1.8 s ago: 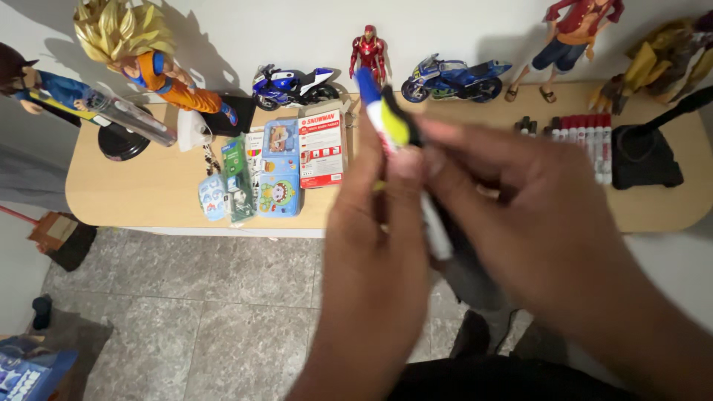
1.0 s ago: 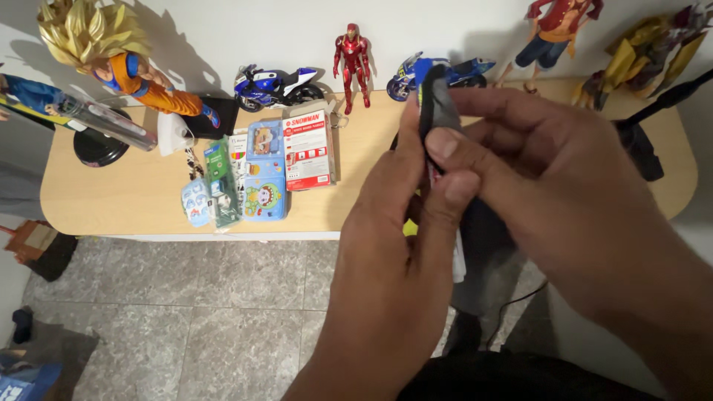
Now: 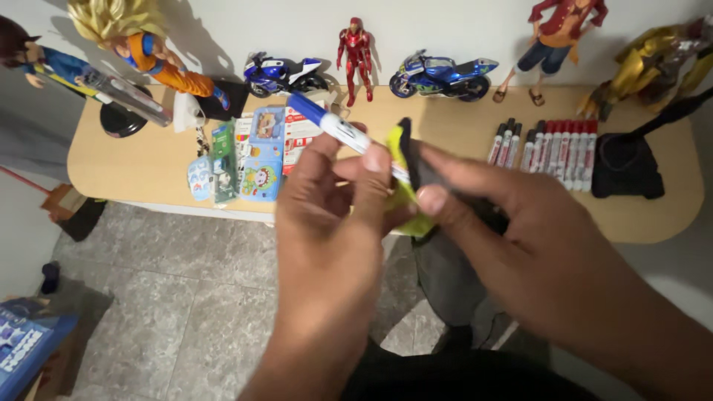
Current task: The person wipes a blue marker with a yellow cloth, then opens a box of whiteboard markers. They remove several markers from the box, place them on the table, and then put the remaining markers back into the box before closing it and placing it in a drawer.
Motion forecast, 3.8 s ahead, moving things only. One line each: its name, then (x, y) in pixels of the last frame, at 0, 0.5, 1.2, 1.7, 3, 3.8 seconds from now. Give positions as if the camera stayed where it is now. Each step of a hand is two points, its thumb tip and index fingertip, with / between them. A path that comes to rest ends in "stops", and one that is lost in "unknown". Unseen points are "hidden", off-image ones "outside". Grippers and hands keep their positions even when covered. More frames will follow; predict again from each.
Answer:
blue-capped white marker: (359, 141) (375, 153) (356, 178) (341, 147) (411, 171) (433, 186)
yellow and grey cloth: (440, 239) (437, 244) (409, 247) (398, 237) (452, 174) (476, 176)
left hand: (377, 147)/(383, 141) (372, 139)/(377, 177) (359, 164)/(368, 131) (346, 164)/(376, 164) (408, 167)/(417, 121) (441, 195)/(440, 138)
right hand: (426, 191)/(415, 158) (426, 198)/(455, 218) (406, 181)/(376, 200) (386, 209)/(384, 215) (439, 105)/(432, 123) (472, 99)/(461, 108)

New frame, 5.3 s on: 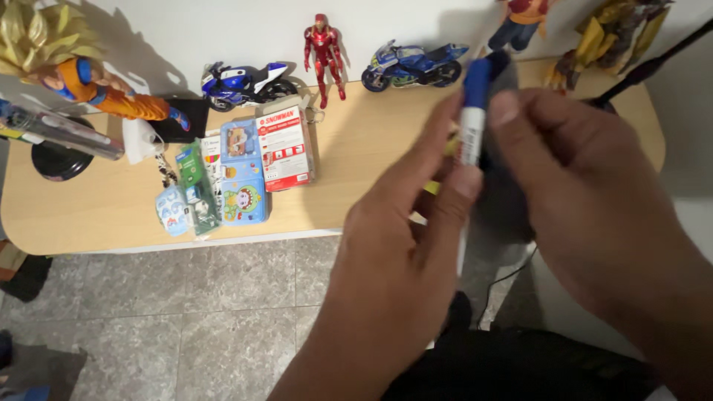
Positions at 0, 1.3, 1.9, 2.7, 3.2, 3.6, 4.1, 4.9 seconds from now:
blue-capped white marker: (469, 162) (398, 144) (425, 138) (371, 148) (388, 136) (341, 139) (378, 134) (413, 163)
yellow and grey cloth: (499, 189) (473, 212) (498, 283) (475, 227) (410, 125) (393, 158) (381, 135) (381, 135)
red and white Snowman marker box: (285, 147) (285, 147) (285, 147) (285, 147) (285, 147) (285, 147) (282, 127) (292, 123)
left hand: (472, 178)/(452, 102) (430, 146)/(429, 152) (459, 167)/(453, 138) (403, 119)/(396, 125) (407, 152)/(400, 126) (357, 133)/(348, 137) (312, 140)/(260, 140) (319, 164)/(258, 99)
right hand: (496, 111)/(467, 142) (476, 180)/(477, 190) (492, 145)/(471, 181) (451, 187)/(476, 165) (409, 116)/(403, 144) (393, 106)/(413, 95) (395, 140)/(400, 139) (435, 119)/(447, 119)

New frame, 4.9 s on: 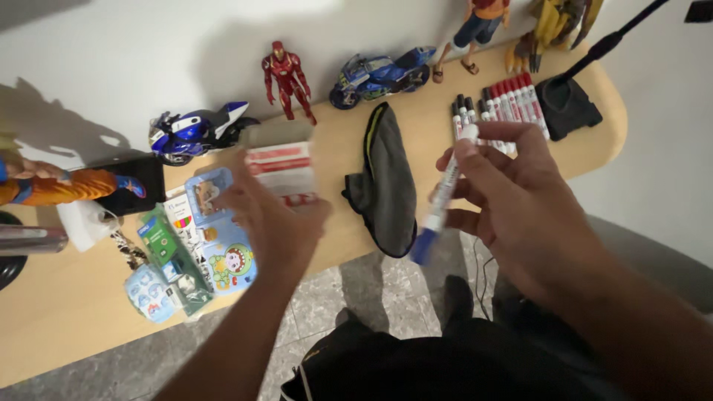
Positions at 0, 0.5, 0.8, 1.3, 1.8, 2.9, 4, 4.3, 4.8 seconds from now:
blue-capped white marker: (443, 195) (458, 136) (512, 138) (547, 140) (534, 163) (521, 236) (521, 192) (463, 223) (435, 196)
red and white Snowman marker box: (283, 169) (432, 194) (505, 220) (626, 237) (609, 247) (651, 305) (617, 179) (526, 206) (466, 188)
left hand: (319, 204)/(238, 151) (435, 246)/(382, 129) (483, 261)/(450, 145) (576, 267)/(536, 144) (576, 281)/(522, 154) (596, 304)/(535, 151) (565, 223)/(495, 151) (497, 237)/(452, 190) (447, 211)/(396, 180)
right hand: (465, 149)/(466, 141) (480, 158)/(437, 117) (523, 159)/(488, 129) (559, 159)/(581, 81) (545, 173)/(551, 135) (657, 130)/(583, 124) (592, 158)/(610, 80) (517, 182)/(516, 138) (477, 169)/(481, 169)

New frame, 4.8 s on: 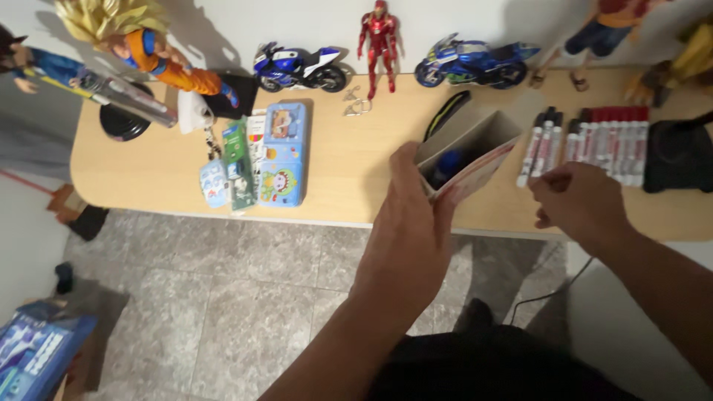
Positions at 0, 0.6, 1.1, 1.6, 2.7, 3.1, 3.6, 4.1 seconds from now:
blue-capped white marker: (446, 168) (459, 133) (440, 80) hidden (501, 140) (483, 140) (475, 135) hidden
red and white Snowman marker box: (468, 162) (465, 117) (425, 83) (443, 135) (468, 151) (457, 144) (456, 133) (470, 137)
black-capped white marker: (530, 149) (517, 146) (640, 76) (561, 138) (440, 195) (437, 179) (444, 178) (455, 175)
left hand: (451, 185)/(415, 141) (451, 161)/(416, 109) (439, 124)/(378, 93) (452, 165)/(409, 135) (473, 185)/(422, 155) (472, 170)/(423, 151) (464, 170)/(421, 146) (470, 180)/(438, 149)
right hand: (531, 183)/(537, 186) (520, 181)/(537, 192) (552, 102)/(559, 97) (477, 139)/(504, 122) (448, 222)/(479, 203) (481, 169)/(514, 132) (468, 154)/(488, 120) (477, 160)/(495, 176)

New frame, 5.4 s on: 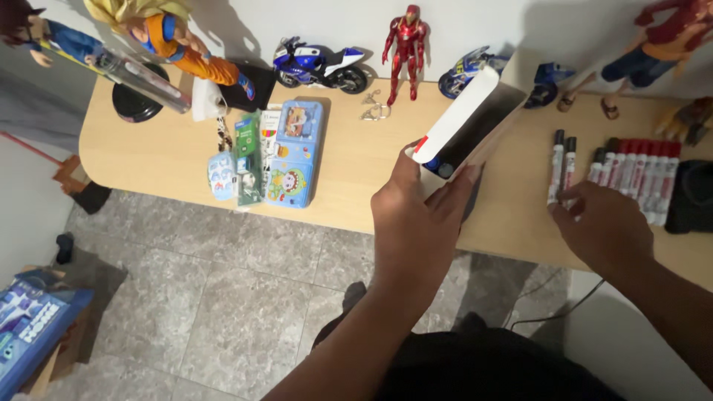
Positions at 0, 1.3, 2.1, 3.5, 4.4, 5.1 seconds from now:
blue-capped white marker: (432, 165) (491, 183) (504, 194) (513, 158) (488, 186) (493, 197)
red and white Snowman marker box: (468, 128) (509, 153) (538, 175) (565, 132) (529, 174) (526, 197)
black-capped white marker: (446, 170) hidden (517, 206) (526, 169) (500, 196) hidden
black-capped white marker: (555, 167) (524, 163) (526, 192) (538, 156) (511, 186) hidden
black-capped white marker: (569, 166) hidden hidden (541, 174) (660, 119) (513, 182)
left hand: (470, 169)/(449, 153) (513, 194)/(462, 137) (537, 220)/(503, 158) (547, 176)/(522, 137) (527, 205)/(498, 165) (526, 226)/(498, 184)
right hand: (554, 210)/(568, 204) (505, 178)/(527, 141) (590, 167)/(583, 127) (547, 208)/(563, 185) (595, 177)/(619, 134) (507, 233)/(543, 199)

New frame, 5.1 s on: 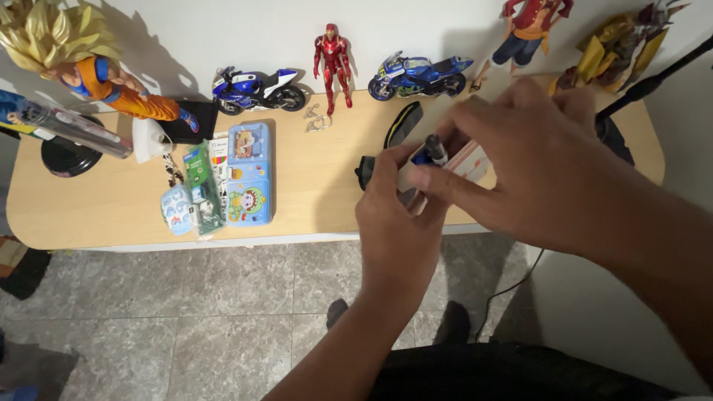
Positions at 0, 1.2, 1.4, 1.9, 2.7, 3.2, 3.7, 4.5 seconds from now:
blue-capped white marker: (419, 159) (434, 158) (430, 156) (440, 135) (432, 141) (421, 151) (416, 157) (422, 164)
red and white Snowman marker box: (443, 154) (463, 136) (459, 130) (469, 108) (454, 122) (441, 141) stops
black-capped white marker: hidden (445, 163) (442, 160) (452, 143) (444, 148) (433, 158) (428, 164) (435, 170)
black-capped white marker: hidden (444, 151) (441, 148) (451, 128) (445, 135) (432, 145) hidden hidden
black-capped white marker: (435, 149) (455, 150) (452, 145) (463, 125) (456, 133) (446, 145) hidden hidden
black-capped white marker: (514, 132) (514, 132) (512, 146) (494, 169) (546, 7) (492, 46) (446, 129) (453, 158)
left hand: (449, 176)/(421, 149) (463, 174)/(436, 144) (461, 165)/(430, 134) (474, 144)/(441, 113) (463, 151)/(429, 122) (453, 164)/(420, 134) (447, 168)/(421, 142) (447, 182)/(416, 140)
right hand: (435, 185)/(458, 156) (505, 196)/(505, 167) (505, 196)/(511, 190) (485, 203)/(499, 189) (494, 55)/(483, 57) (446, 88)/(460, 58) (432, 144)/(442, 80) (435, 152)/(439, 151)

